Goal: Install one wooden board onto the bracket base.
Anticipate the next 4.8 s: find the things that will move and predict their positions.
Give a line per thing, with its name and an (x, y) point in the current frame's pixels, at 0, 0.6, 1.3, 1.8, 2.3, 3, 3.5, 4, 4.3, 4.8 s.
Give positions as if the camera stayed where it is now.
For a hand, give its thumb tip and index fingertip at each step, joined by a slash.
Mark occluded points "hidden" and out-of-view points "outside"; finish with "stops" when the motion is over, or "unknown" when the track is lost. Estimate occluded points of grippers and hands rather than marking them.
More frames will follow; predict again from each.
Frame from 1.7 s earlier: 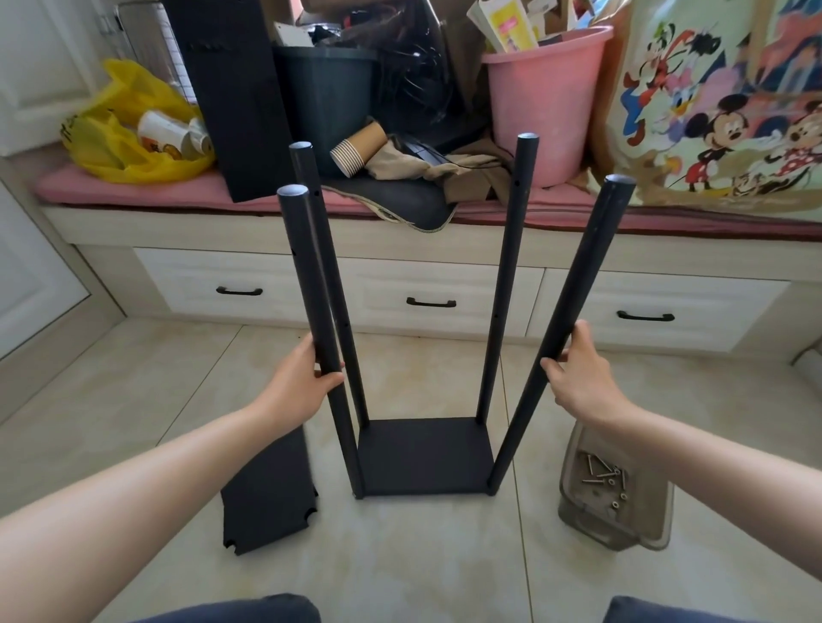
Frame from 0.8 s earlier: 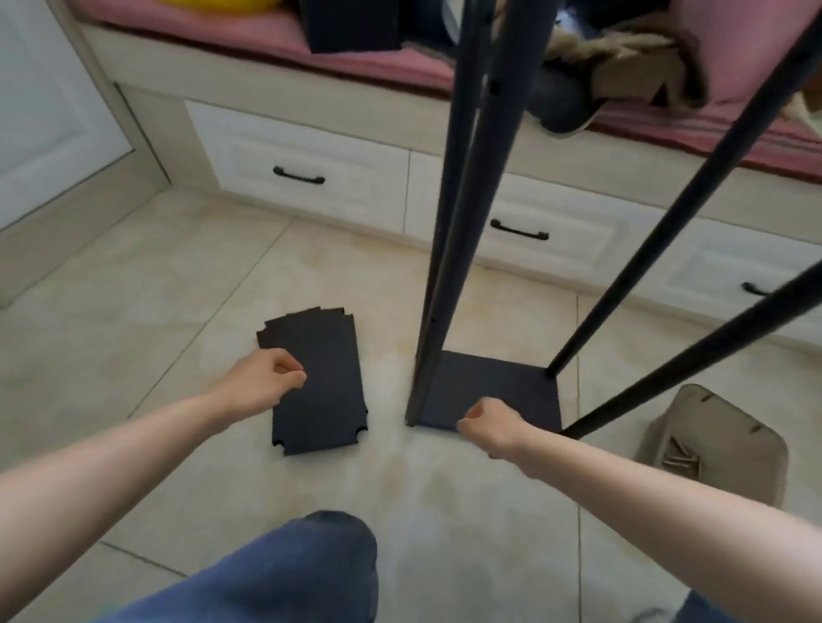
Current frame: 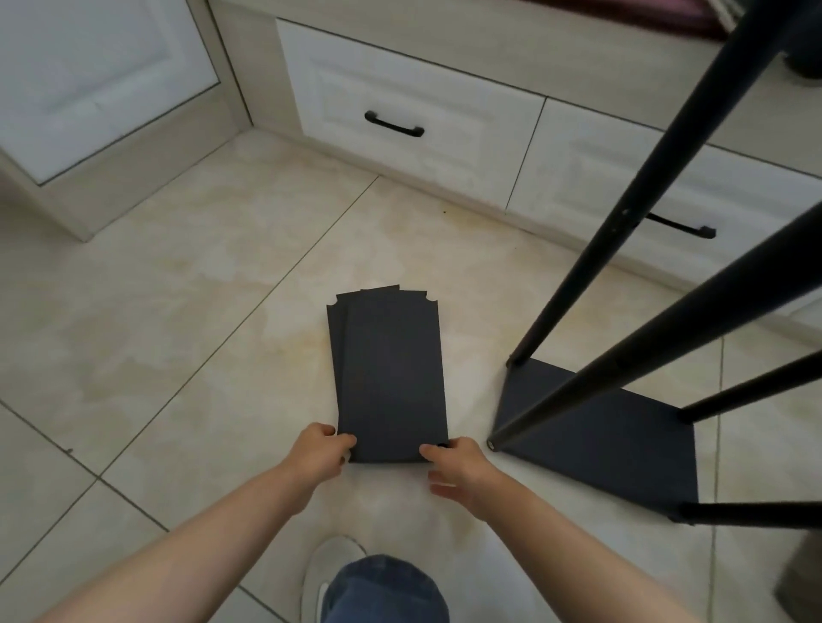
black notched wooden board: (392, 378) (398, 363) (555, 430) outside outside hidden hidden outside outside hidden
left hand: (351, 442)/(346, 444) (367, 416)/(369, 413) (296, 333)/(315, 350) (605, 408)/(522, 391) unknown
right hand: (419, 447)/(428, 450) (447, 407)/(457, 402) outside outside unknown

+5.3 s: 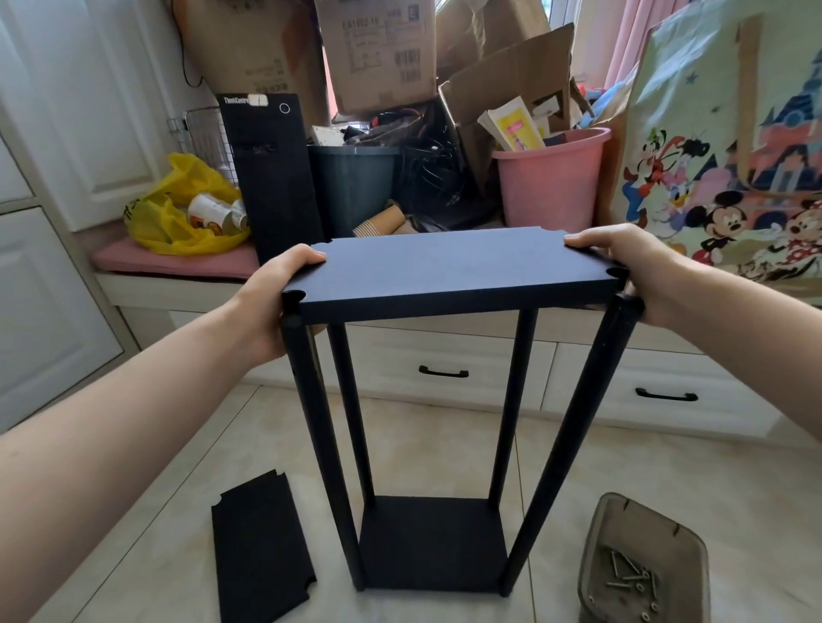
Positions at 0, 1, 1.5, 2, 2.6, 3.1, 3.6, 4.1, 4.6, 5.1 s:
black notched wooden board: (450, 270) (444, 266) (446, 277) (447, 281) (446, 291) (445, 302) (446, 300) (450, 303) (451, 328) (450, 363)
left hand: (331, 253)/(335, 277) (327, 259)/(328, 272) (331, 267)/(330, 280) (339, 273)/(342, 286) (336, 287)/(338, 298) (341, 300)/(341, 309) (340, 285)/(343, 307) (340, 281)/(344, 306) (348, 316)/(352, 339) (348, 334)/(353, 361)
right hand: (559, 242)/(561, 256) (598, 254)/(572, 276) (596, 278)/(588, 288) (595, 288)/(597, 289) (580, 302)/(578, 312) (584, 307)/(583, 317) (567, 294)/(579, 312) (556, 294)/(564, 322) (551, 305)/(572, 331) (551, 348)/(561, 378)

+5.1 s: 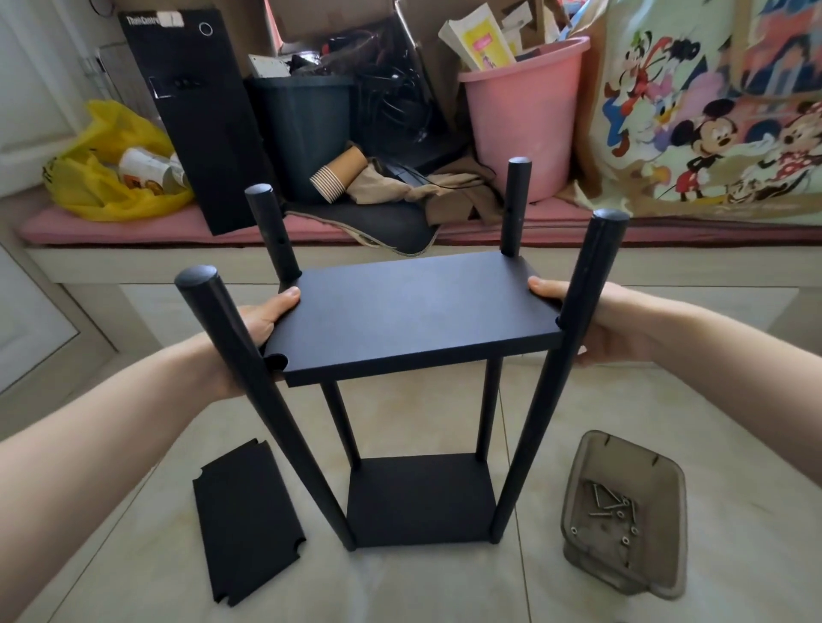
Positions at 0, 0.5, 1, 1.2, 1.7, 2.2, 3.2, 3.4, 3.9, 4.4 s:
black four-post bracket base: (421, 491) (421, 491) (421, 491) (421, 491) (415, 505) (400, 531) (400, 553) (397, 550) (405, 546) (411, 552)
black notched wooden board: (414, 313) (408, 327) (406, 347) (405, 346) (408, 354) (388, 361) (399, 380) (396, 378) (417, 384) (421, 390)
left hand: (297, 290)/(307, 321) (300, 297)/(313, 330) (301, 321)/(318, 348) (301, 320)/(318, 346) (295, 333)/(309, 354) (274, 383)/(298, 411) (300, 387)/(308, 417) (325, 386)/(341, 407) (349, 415)/(359, 426) (354, 427)/(360, 438)
right hand: (524, 287)/(537, 320) (519, 310)/(528, 338) (515, 342)/(534, 366) (521, 344)/(533, 365) (575, 400)/(560, 391) (440, 394)/(451, 423) (463, 421)/(447, 415) (466, 420)/(450, 410) (474, 414)/(474, 428) (466, 428)/(468, 430)

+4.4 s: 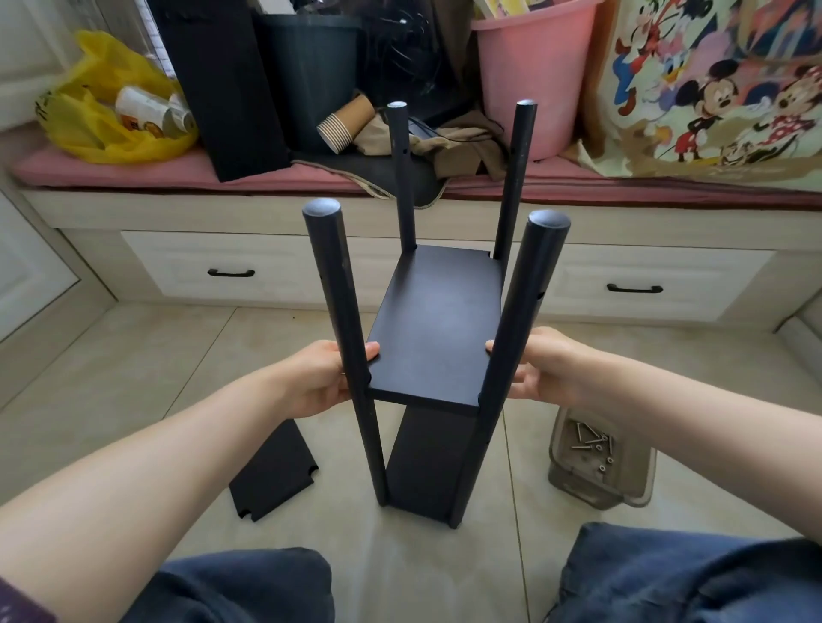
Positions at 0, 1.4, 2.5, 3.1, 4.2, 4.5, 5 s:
black notched wooden board: (439, 321) (432, 336) stops
left hand: (379, 353)/(382, 364) (392, 381)/(397, 391) (483, 402)/(475, 406) (472, 397)/(459, 393) (377, 385)/(383, 388) (380, 388)/(387, 392) (404, 455)/(410, 450)
right hand: (480, 353)/(482, 354) (492, 377)/(494, 372) (492, 404)/(486, 395) (483, 401)/(479, 387) (488, 393)/(479, 388) stops

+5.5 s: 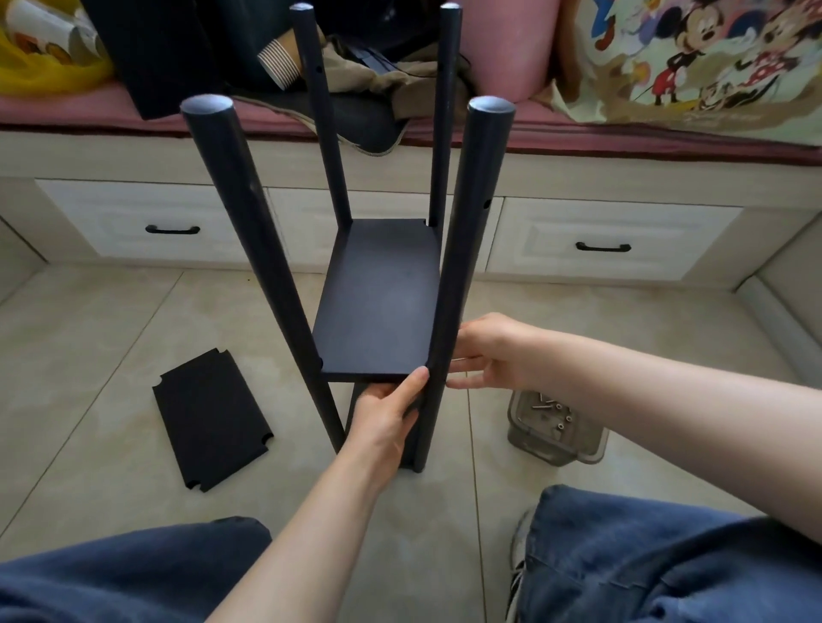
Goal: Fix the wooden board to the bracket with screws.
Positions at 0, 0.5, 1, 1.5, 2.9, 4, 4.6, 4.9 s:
black four-post bracket base: (383, 421) (386, 413) (394, 411) (397, 419) (400, 412) (384, 427) (374, 429) (372, 429)
translucent brown plastic screw box: (557, 417) (557, 417) (557, 398) (496, 464) (485, 481) stops
right hand: (442, 350)/(434, 348) (487, 364)/(485, 371) (508, 437)/(519, 421) (439, 526)/(452, 490) (471, 516)/(472, 512) (460, 404)/(457, 399) (458, 395)/(452, 392) (449, 386)/(448, 382)

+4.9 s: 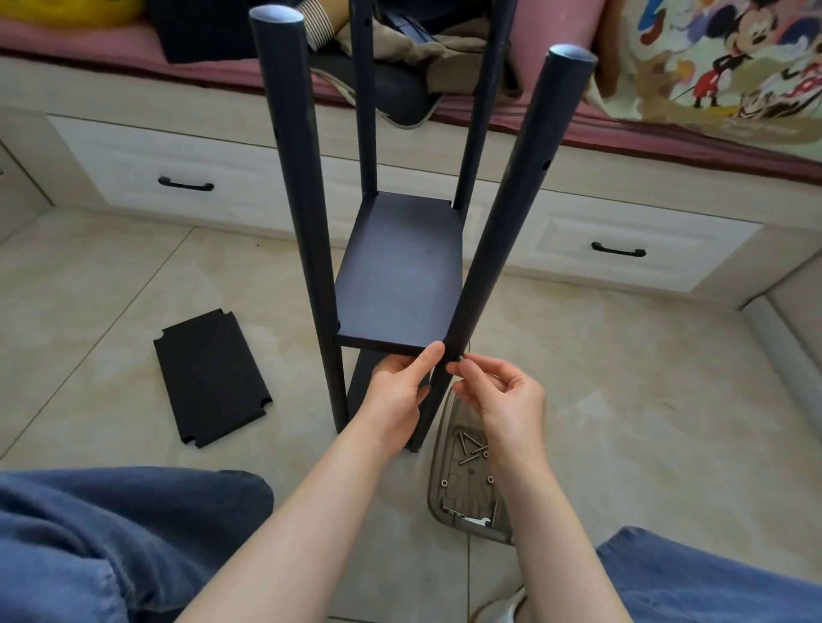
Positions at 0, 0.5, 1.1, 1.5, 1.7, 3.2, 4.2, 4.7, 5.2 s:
silver screw: (462, 358) (461, 359) (463, 357) (464, 359) (465, 360) (441, 362) (445, 360) hidden hidden
left hand: (441, 344)/(448, 344) (441, 344)/(446, 343) (444, 343)/(446, 345) (445, 340)/(454, 340) (445, 334)/(451, 332) (452, 370)/(426, 328) (452, 357)/(431, 329) (444, 352)/(429, 306) (443, 353)/(423, 323)
right hand: (464, 361)/(463, 357) (466, 361)/(464, 358) (463, 356)/(468, 364) (468, 364)/(466, 360) (469, 362)/(466, 360) (445, 357)/(432, 326) (437, 316)/(432, 322) (442, 320)/(433, 324) (494, 375)/(485, 374)

